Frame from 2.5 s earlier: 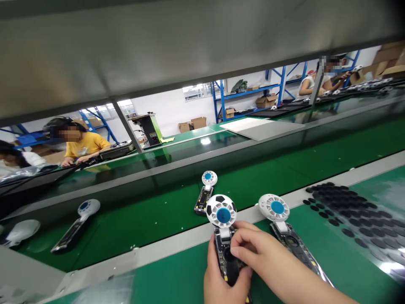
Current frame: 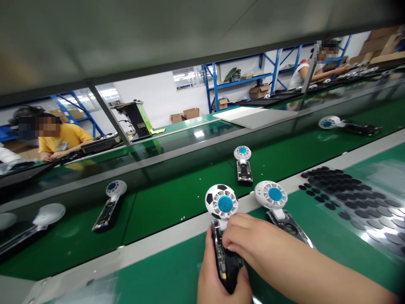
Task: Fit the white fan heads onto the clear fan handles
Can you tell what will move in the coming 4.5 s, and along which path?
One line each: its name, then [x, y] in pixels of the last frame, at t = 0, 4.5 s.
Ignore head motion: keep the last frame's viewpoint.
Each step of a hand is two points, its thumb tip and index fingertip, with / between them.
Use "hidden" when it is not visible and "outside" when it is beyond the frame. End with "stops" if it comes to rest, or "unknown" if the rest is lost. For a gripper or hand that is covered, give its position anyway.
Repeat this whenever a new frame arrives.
left hand: [236, 268]/[208, 232] [227, 245]/[226, 227]
right hand: [235, 241]/[231, 255] [256, 265]/[254, 275]

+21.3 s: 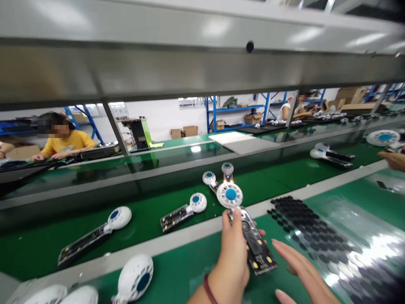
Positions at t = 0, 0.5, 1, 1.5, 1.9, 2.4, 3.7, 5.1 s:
white-headed fan with clear handle: [244, 225] [236, 259] [237, 265] [240, 263] [239, 262] [238, 260] [219, 215] hidden
white-headed fan with clear handle: [213, 183] [213, 183] [213, 183] [213, 183] [213, 183] [213, 183] [262, 171] [243, 278]
left hand: [238, 208]/[240, 210] [220, 238]/[232, 243] [223, 241]/[231, 236] [225, 244]/[229, 237] [224, 244]/[227, 237] [225, 243]/[227, 238] [221, 209]/[216, 202] [235, 257]/[235, 252]

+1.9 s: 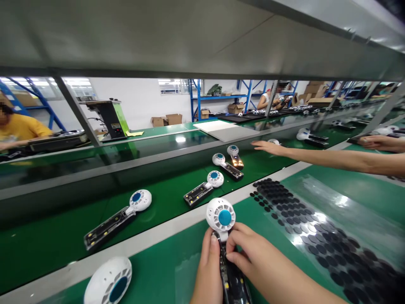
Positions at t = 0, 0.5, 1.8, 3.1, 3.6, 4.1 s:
white-headed fan with clear handle: [226, 249] [225, 247] [205, 204] hidden hidden hidden
white-headed fan with clear handle: [227, 166] [227, 166] [244, 159] [233, 269] [234, 263] [236, 259]
left hand: [211, 233]/[214, 226] [211, 233]/[213, 226] [207, 198]/[202, 192] [222, 246]/[221, 239] [224, 251]/[225, 241] [224, 250]/[223, 241]
right hand: [235, 254]/[233, 259] [235, 251]/[233, 256] [250, 164]/[253, 162] unknown

